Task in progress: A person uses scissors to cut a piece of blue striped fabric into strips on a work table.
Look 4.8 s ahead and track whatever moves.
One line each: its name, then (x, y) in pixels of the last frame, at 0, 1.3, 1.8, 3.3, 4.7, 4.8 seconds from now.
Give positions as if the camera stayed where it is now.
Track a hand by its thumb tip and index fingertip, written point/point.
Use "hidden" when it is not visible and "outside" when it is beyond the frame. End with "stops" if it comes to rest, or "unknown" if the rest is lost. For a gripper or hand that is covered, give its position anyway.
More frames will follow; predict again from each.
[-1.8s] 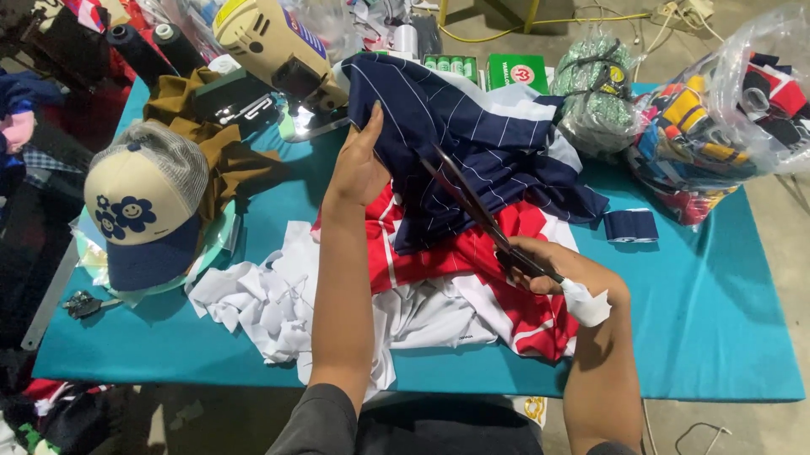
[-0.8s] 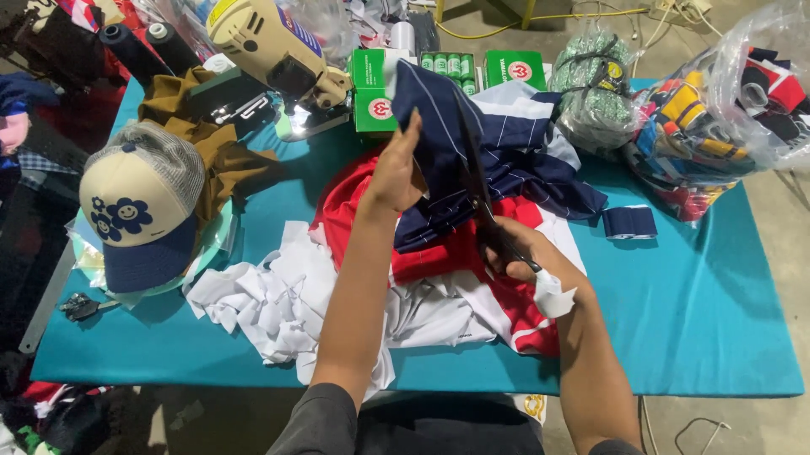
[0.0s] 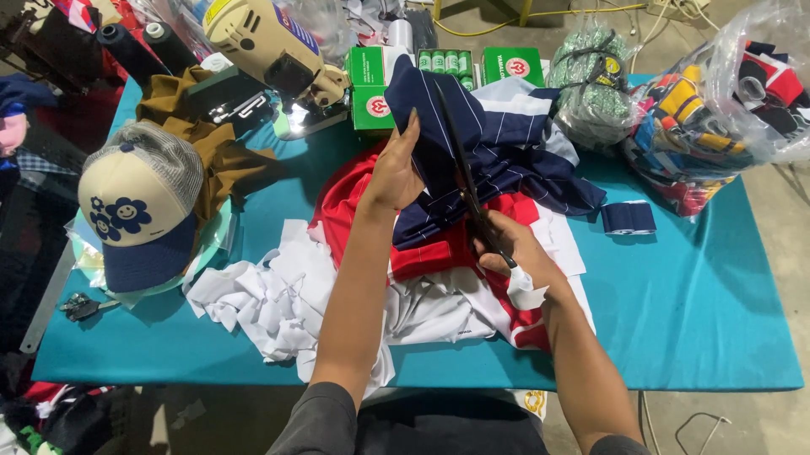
large black scissors: (473, 202) (467, 197) (467, 197) (486, 215) (471, 197) (472, 196)
left hand: (402, 134)/(408, 116) (402, 133)/(408, 114) (405, 132)/(412, 112) (383, 109)/(397, 102) (429, 120)/(434, 133) (429, 120)/(436, 138)
right hand: (474, 263)/(468, 231) (465, 252)/(466, 230) (466, 250)/(466, 229) (526, 281)/(486, 245) (479, 263)/(469, 237) (480, 261)/(469, 234)

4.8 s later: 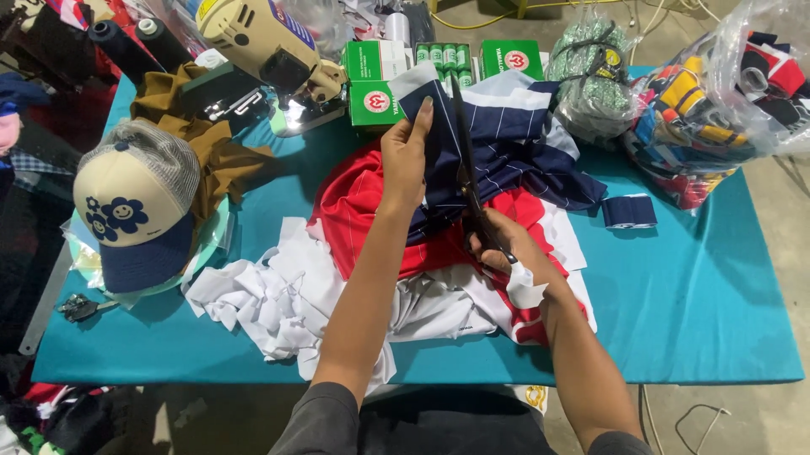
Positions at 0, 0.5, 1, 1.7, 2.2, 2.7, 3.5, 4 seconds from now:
large black scissors: (470, 192) (470, 194) (461, 194) (459, 195) (457, 196) (455, 194) (453, 194) (467, 189)
left hand: (425, 115)/(433, 134) (417, 115)/(429, 135) (406, 111)/(420, 135) (402, 111)/(418, 130) (393, 112)/(411, 128) (391, 112)/(408, 122) (396, 97)/(392, 141) (425, 113)/(437, 134)
right hand: (478, 257)/(467, 230) (470, 257)/(465, 233) (467, 254)/(460, 227) (463, 254)/(458, 221) (460, 256)/(455, 224) (456, 254)/(454, 219) (451, 251)/(455, 229) (465, 252)/(463, 217)

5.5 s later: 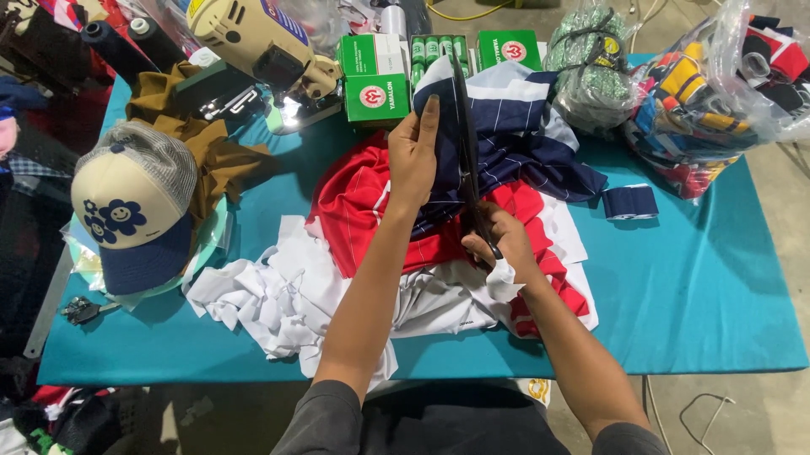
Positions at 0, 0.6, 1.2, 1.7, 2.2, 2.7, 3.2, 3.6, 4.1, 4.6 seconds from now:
large black scissors: (470, 179) (491, 173) (495, 173) (495, 172) (500, 167) (474, 189) (457, 213) stops
navy pinstriped fabric: (504, 135) (518, 134) (520, 134) (520, 134) (501, 116) stops
navy fabric strip: hidden hidden hidden hidden (472, 171) (393, 132) (396, 126) (483, 163) (556, 139) (538, 150)
left hand: (426, 109)/(437, 139) (463, 118)/(469, 151) (466, 121)/(471, 157) (465, 120)/(470, 156) (476, 142)/(468, 171) (391, 93)/(410, 94) (403, 118)/(411, 111) (485, 202)/(487, 111) (408, 154)/(407, 154) (387, 123)/(389, 100)
right hand: (460, 238)/(467, 210) (478, 239)/(467, 213) (471, 232)/(470, 221) (471, 226)/(475, 220) (477, 223)/(485, 227) (474, 230)/(486, 194) (475, 214)/(483, 168) (483, 163)/(472, 154) (738, 113)/(715, 115) (706, 91)/(705, 106)

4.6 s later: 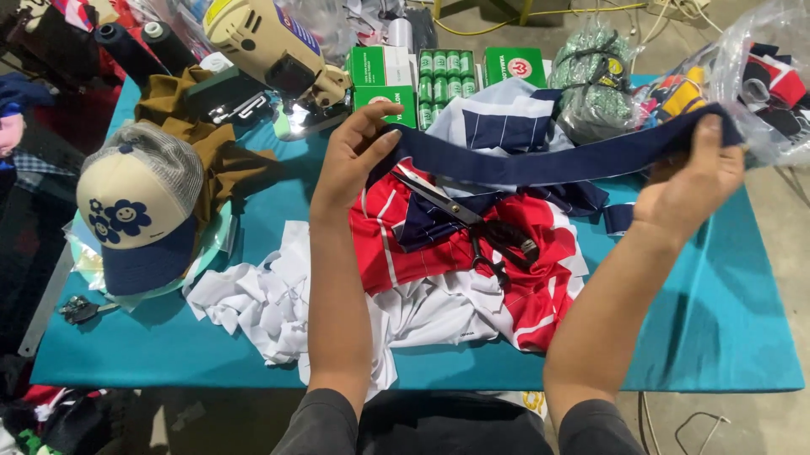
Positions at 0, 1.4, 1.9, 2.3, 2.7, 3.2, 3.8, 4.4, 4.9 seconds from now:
navy fabric strip: (544, 167) (535, 162) (495, 180) (495, 180) (501, 170) (505, 165) (510, 149) (499, 150) (496, 149)
left hand: (398, 134)/(401, 112) (480, 177)/(484, 148) (485, 185)/(500, 137) (501, 206)/(506, 148) (494, 186)/(499, 172) (502, 187)/(498, 163) (504, 176)/(499, 148) (502, 163)/(499, 142) (490, 161)/(494, 155)
right hand: (709, 116)/(707, 130) (608, 125)/(609, 113) (485, 199)/(493, 146) (500, 180)/(498, 162) (502, 179)/(502, 142) (515, 166)/(505, 148) (535, 144)/(518, 153) (508, 162)/(497, 161) (512, 161)/(500, 158)

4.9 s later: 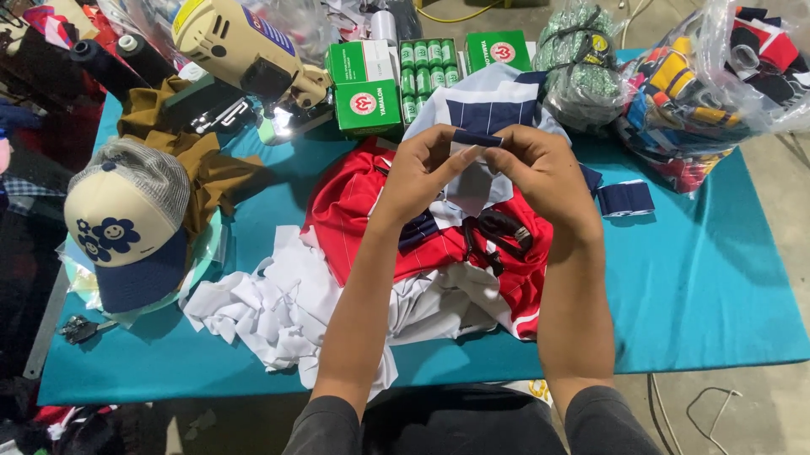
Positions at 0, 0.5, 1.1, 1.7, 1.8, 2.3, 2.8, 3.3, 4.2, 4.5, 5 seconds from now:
navy fabric strip: (476, 139) (477, 145) (478, 140) (477, 166) (476, 165) (480, 158) (472, 138) (471, 135) (469, 133) (461, 132) (448, 128)
left hand: (470, 153)/(474, 146) (470, 148)/(472, 142) (468, 159)/(473, 141) (457, 161)/(474, 145) (458, 159)/(474, 144) (482, 167)/(485, 151) (471, 150)/(470, 134) (458, 150)/(465, 134) (462, 135)/(469, 132) (454, 135)/(461, 126) (438, 129)/(450, 123)
right hand: (493, 151)/(481, 148) (487, 161)/(477, 148) (487, 155)/(481, 141) (501, 162)/(489, 151) (510, 162)/(490, 153) (493, 159)/(493, 138) (487, 156)/(480, 145) (489, 149)/(479, 134) (478, 162)/(504, 73) (467, 162)/(481, 79) (467, 148)/(471, 90)

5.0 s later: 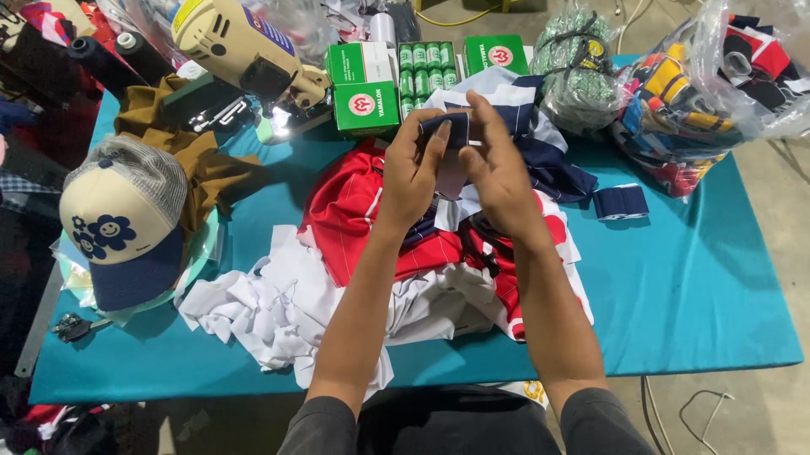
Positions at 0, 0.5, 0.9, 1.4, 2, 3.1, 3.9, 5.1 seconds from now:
navy fabric strip: (447, 129) (455, 137) (459, 151) (468, 137) (472, 129) (472, 131) (482, 129) (458, 131)
left hand: (438, 130)/(449, 124) (448, 147)/(450, 132) (436, 160)/(453, 142) (458, 136)/(470, 121) (457, 130)/(451, 90) (450, 151)/(455, 133) (471, 148)/(460, 84) (456, 142)/(456, 125)
right hand: (466, 149)/(470, 92) (464, 147)/(468, 147) (498, 127)/(470, 128) (470, 144)/(476, 117) (480, 136)/(484, 112) (470, 145)/(468, 133) (497, 137)/(497, 112) (468, 144)/(465, 138)

